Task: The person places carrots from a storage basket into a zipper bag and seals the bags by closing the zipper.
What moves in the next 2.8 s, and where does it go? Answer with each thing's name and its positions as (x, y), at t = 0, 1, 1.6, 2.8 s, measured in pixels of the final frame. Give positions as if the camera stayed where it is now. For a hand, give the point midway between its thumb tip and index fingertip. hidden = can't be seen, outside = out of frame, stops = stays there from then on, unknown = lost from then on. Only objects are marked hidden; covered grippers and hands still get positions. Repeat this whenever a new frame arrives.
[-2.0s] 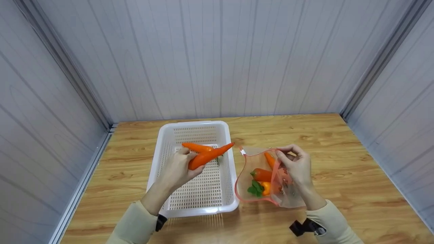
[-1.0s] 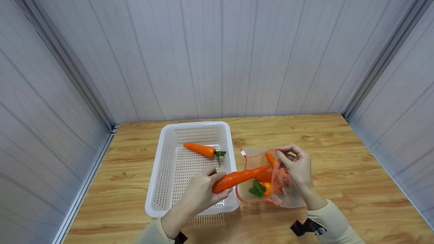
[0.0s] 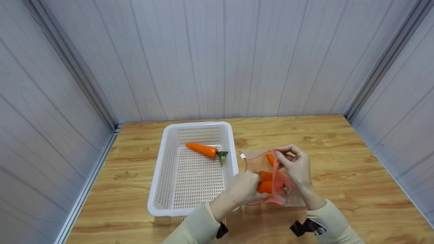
left hand: (263, 189) (275, 181) (260, 167) (210, 133)

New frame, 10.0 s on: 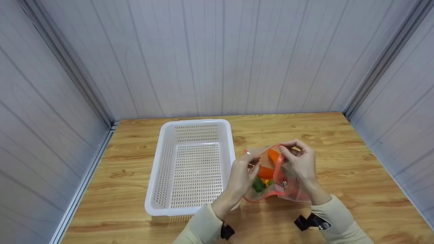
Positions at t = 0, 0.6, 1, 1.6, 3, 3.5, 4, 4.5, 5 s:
clear bag with red zipper: (274, 175) (275, 173) (275, 174) (276, 175) (283, 166) (283, 167) (285, 171) stops
left hand: (259, 160) (249, 151) (253, 150) (259, 159) (260, 151) (257, 153) stops
right hand: (279, 145) (284, 137) (285, 136) (286, 136) (262, 151) (257, 150) stops

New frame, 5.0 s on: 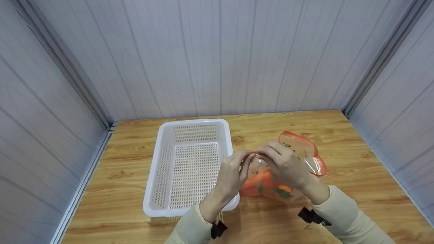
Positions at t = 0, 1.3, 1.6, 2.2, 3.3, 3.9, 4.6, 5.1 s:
clear bag with red zipper: (281, 171) (268, 174) stops
left hand: (252, 154) (227, 152) (225, 152) (223, 152) stops
right hand: (254, 153) (288, 147) (296, 145) (300, 150) (322, 141) (315, 143) (286, 145) (283, 146)

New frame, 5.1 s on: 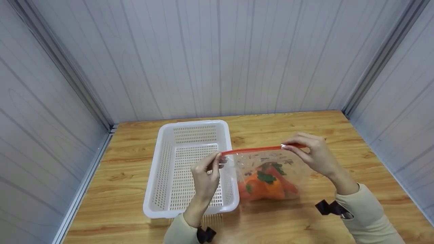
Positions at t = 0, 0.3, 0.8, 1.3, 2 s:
left hand: (219, 153) (219, 152) (218, 152) (217, 152) (218, 143)
right hand: (281, 146) (286, 145) (308, 144) (322, 143) (318, 135)

